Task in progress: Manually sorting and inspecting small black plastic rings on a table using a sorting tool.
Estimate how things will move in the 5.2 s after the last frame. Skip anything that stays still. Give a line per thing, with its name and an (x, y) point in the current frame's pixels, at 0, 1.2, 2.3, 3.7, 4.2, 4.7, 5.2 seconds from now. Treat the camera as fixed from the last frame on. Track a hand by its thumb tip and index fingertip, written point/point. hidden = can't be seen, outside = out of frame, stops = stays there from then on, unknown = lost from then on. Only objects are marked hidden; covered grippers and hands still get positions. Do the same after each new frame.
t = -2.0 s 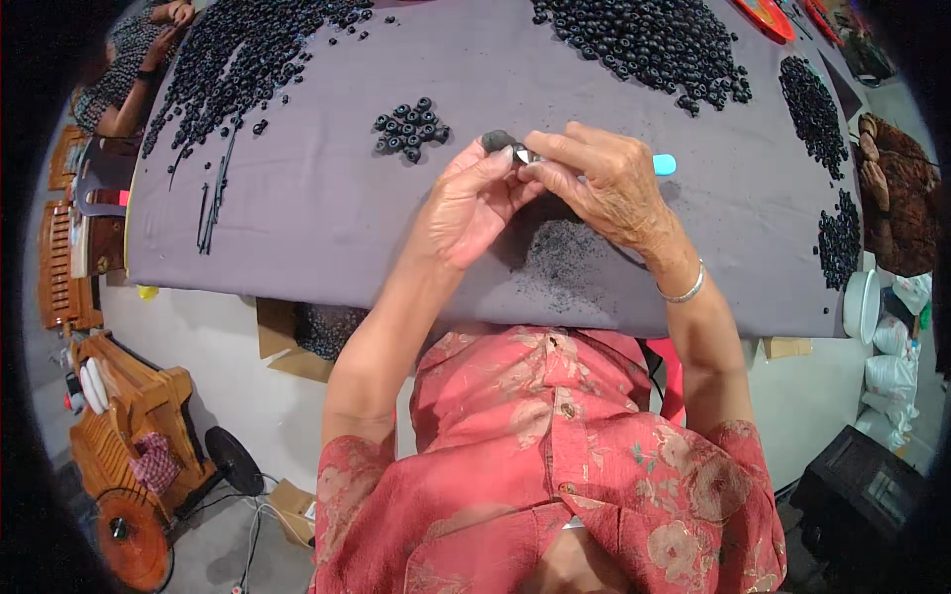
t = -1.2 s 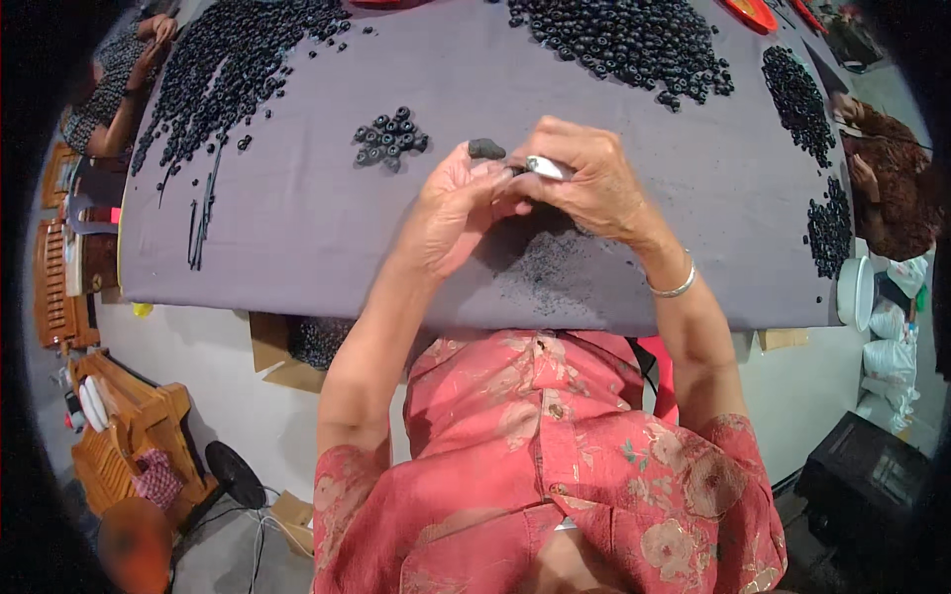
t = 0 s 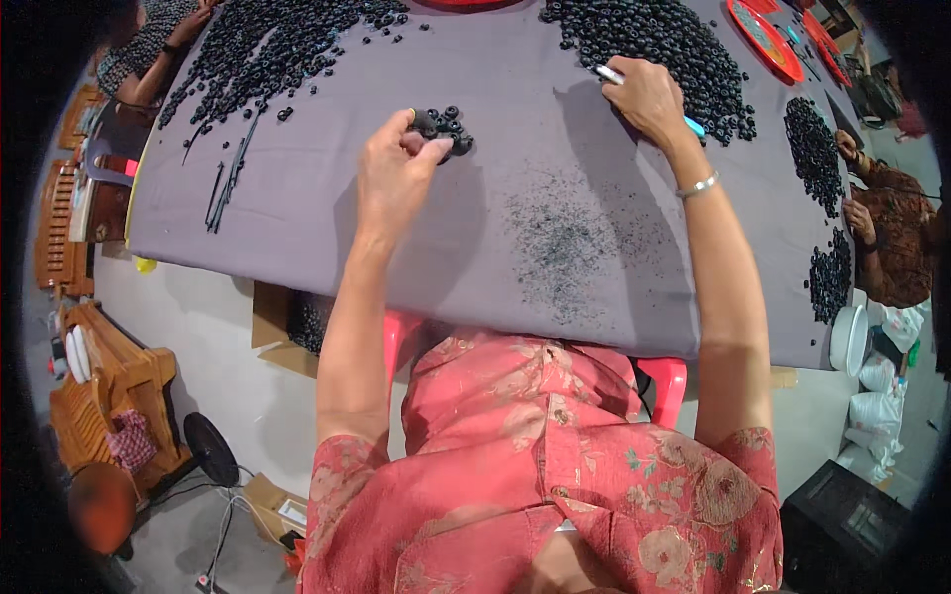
craft knife with light blue handle: (646, 99) (602, 193) (604, 184) (607, 188) (623, 173) stops
small black plastic ring: hidden (551, 184) (531, 165) (562, 202) (423, 151) hidden hidden
handful of black plastic rings: (446, 131) (446, 131) (446, 131) (446, 131) (446, 131) (452, 127) (328, 257)
left hand: (446, 145)/(434, 135) (540, 180)/(539, 157) (518, 160)/(522, 149) (554, 193)/(556, 173) (436, 158)/(423, 135) (475, 138)/(455, 108) (354, 233)/(338, 220)
right hand: (610, 82)/(613, 76) (553, 193)/(554, 172) (554, 192)/(554, 167) (561, 186)/(564, 185) (579, 163)/(593, 165) (577, 169)/(591, 168) (576, 163)/(593, 157)

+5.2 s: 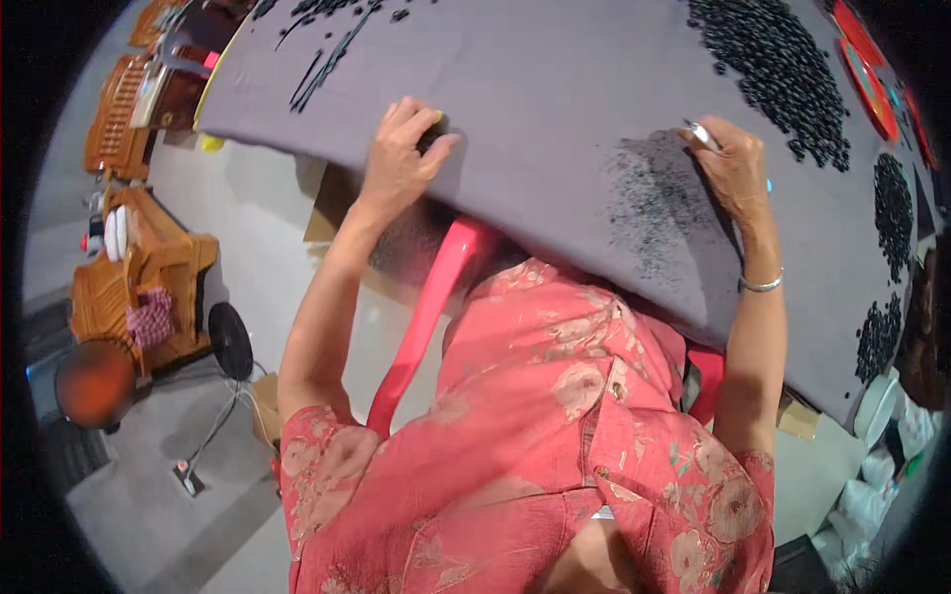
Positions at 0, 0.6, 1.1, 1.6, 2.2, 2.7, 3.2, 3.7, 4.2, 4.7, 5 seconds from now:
craft knife with light blue handle: (727, 154) (733, 158) (753, 157) (772, 157) (767, 156) (766, 163) stops
handful of black plastic rings: hidden hidden hidden (719, 62) (637, 64) (621, 61) stops
left hand: (450, 137)/(437, 121) (418, 104)/(407, 95) (706, 46)/(704, 6) (722, 81)/(731, 64) (619, 88)/(629, 57) (581, 67)/(577, 38) (593, 48)/(592, 44) (589, 54)/(595, 48) (594, 49)/(598, 41) outside (535, 36)/(531, 24)
right hand: (687, 133)/(703, 132) (709, 143)/(708, 134) (724, 127)/(737, 140) (747, 118)/(757, 130) (741, 118)/(751, 125) (740, 125)/(749, 131) (736, 129)/(745, 134) stops

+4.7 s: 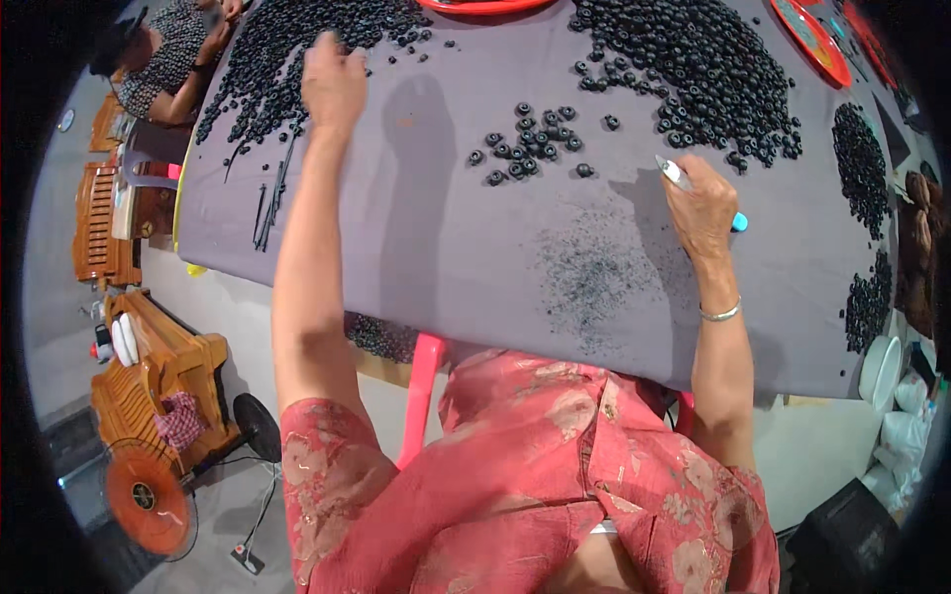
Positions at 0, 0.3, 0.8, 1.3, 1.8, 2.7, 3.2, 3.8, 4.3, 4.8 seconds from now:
craft knife with light blue handle: (701, 195) (704, 195) (695, 189) (633, 235) (634, 248) (638, 232) (635, 231) (649, 227) (642, 218) (639, 171)
small black plastic ring: hidden hidden (482, 144) (589, 217) (586, 243) (567, 220) (568, 226) (586, 240) (568, 248) (494, 214)
small black plastic ring: (584, 169) (584, 169) (584, 169) (584, 169) (584, 169) (584, 169) (584, 169) (584, 169) (584, 169) (595, 191)
left hand: (367, 54)/(356, 40) (449, 129)/(443, 115) (482, 148)/(482, 137) (581, 205)/(587, 176) (581, 239)/(581, 215) (552, 215)/(563, 198) (556, 217)/(565, 205) (572, 232)/(579, 210) (559, 248)/(562, 224) (490, 215)/(479, 200)
right hand: (667, 167)/(680, 172) (669, 166)/(681, 169) (660, 162)/(669, 161) (586, 227)/(590, 200) (587, 250)/(590, 231) (587, 239)/(588, 214) (589, 237)/(586, 216) (605, 225)/(603, 196) (607, 216)/(607, 211) (597, 169)/(596, 161)

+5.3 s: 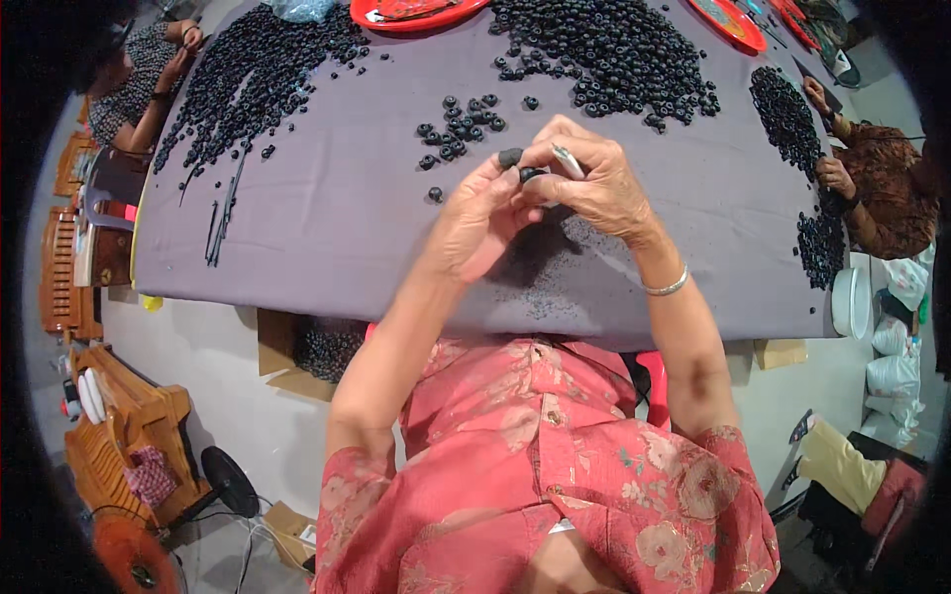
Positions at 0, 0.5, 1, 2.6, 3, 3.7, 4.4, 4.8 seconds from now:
craft knife with light blue handle: (580, 169) (575, 190) (574, 179) (573, 197) (570, 194) (574, 185) (575, 179) (569, 190)
small black plastic ring: (530, 175) (521, 186) (514, 189) (522, 202) (518, 190) (506, 179) (511, 181) (519, 195)
left hand: (516, 168)/(529, 155) (510, 182)/(522, 170) (505, 189)/(511, 178) (516, 200)/(525, 186) (505, 185)/(511, 175) (492, 175)/(496, 166) (500, 177)/(500, 167) (511, 191)/(522, 177)
right hand: (533, 186)/(528, 166) (526, 196)/(524, 176) (531, 184)/(532, 167) (526, 206)/(524, 193) (523, 196)/(523, 179) (527, 194)/(524, 173) (534, 185)/(532, 162) (525, 197)/(526, 187)

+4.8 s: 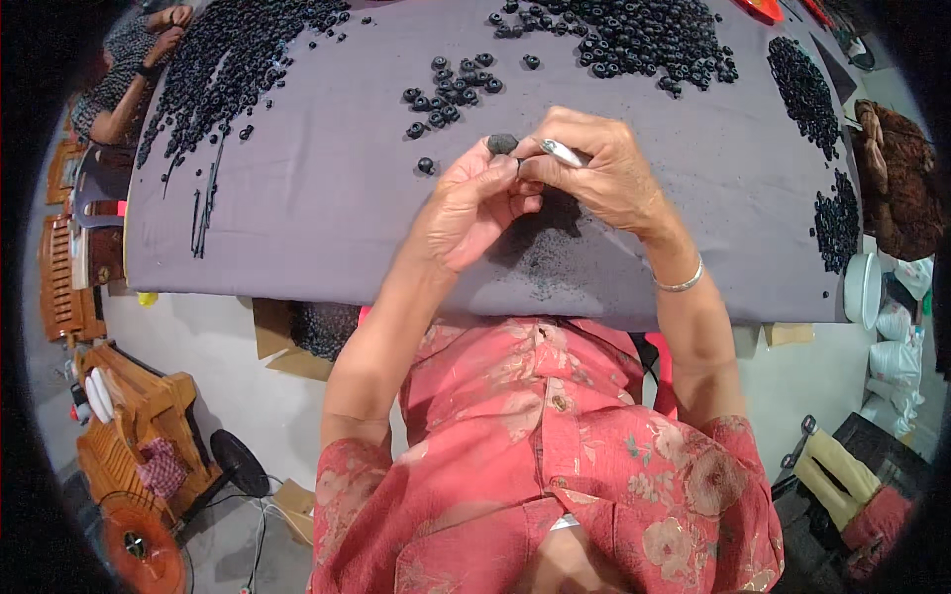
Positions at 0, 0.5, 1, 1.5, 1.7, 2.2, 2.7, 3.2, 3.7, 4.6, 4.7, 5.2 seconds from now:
craft knife with light blue handle: (576, 160) (579, 146) (605, 133) (553, 86) (571, 95) (555, 167) (559, 169) (570, 170) (571, 161) (570, 161) (573, 160) (562, 179)
small black plastic ring: (519, 166) (523, 163) (434, 156) (411, 167) (402, 172) (378, 185) stops
small black plastic ring: hidden hidden hidden hidden (508, 98) (492, 177) (503, 170) (505, 187) (493, 174) (489, 168) (492, 170) (512, 183)
left hand: (509, 161)/(523, 145) (507, 155)/(514, 138) (433, 162)/(435, 151) (395, 175)/(383, 158) (430, 153)/(421, 139) (492, 170)/(488, 156) (492, 168)/(492, 154) (499, 182)/(502, 163) (481, 172)/(482, 149) (480, 166)/(477, 142) (489, 172)/(484, 145) (499, 174)/(500, 147)
right hand: (526, 167)/(527, 156) (541, 139)/(557, 137) (552, 118)/(573, 117) (502, 81)/(512, 71) (520, 96)/(524, 81) (514, 178)/(511, 160) (511, 178)/(511, 159) (516, 188)/(515, 179) (523, 172)/(520, 148) (519, 176)/(511, 157) (521, 170)/(515, 151) (520, 189)/(514, 162)

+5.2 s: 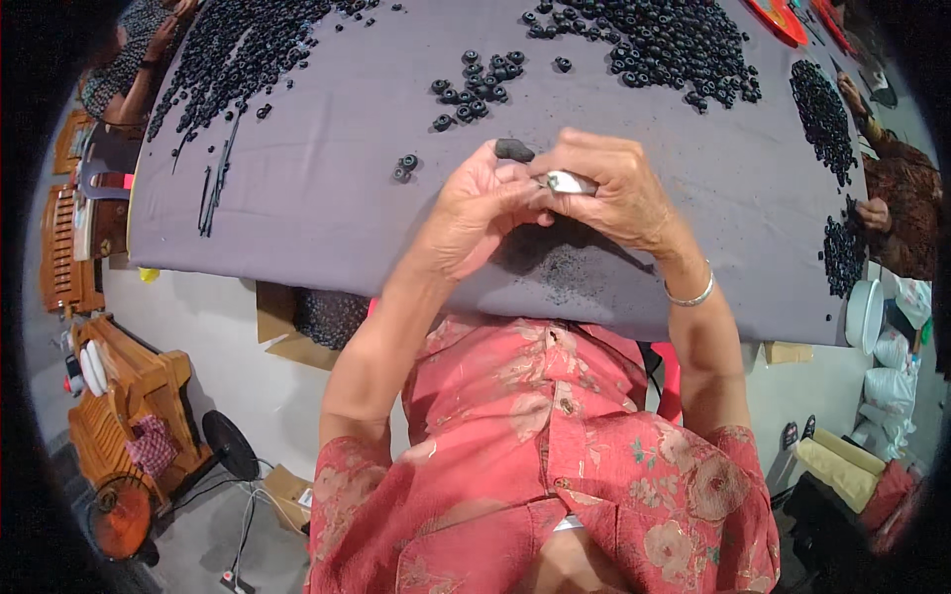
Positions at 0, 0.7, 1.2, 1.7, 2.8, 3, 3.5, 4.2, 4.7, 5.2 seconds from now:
craft knife with light blue handle: (588, 186) (523, 110) (479, 114) (550, 163) (572, 200) (587, 184) (585, 172) (585, 172) (578, 192) (572, 133)
small black plastic ring: (541, 186) (392, 151) (401, 157) (411, 163) (411, 163) (411, 163) (411, 163) (411, 163) (411, 163) hidden
small black plastic ring: (441, 122) hidden hidden (472, 168) (513, 217) (530, 188) (496, 172) (506, 176) (526, 186) (407, 129)
left hand: (526, 175)/(527, 148) (394, 154)/(390, 144) (375, 143)/(364, 126) (482, 172)/(483, 142) (511, 217)/(513, 176) (516, 187)/(518, 148) (485, 169)/(484, 142) (492, 169)/(491, 150) (530, 184)/(529, 159) (426, 141)/(411, 113)
right hand: (545, 192)/(541, 165) (483, 122)/(462, 109) (437, 139)/(437, 127) (505, 185)/(504, 173) (518, 224)/(515, 208) (537, 191)/(527, 182) (535, 193)/(532, 158) (529, 187)/(527, 167) (536, 191)/(531, 165) (527, 134)/(525, 133)

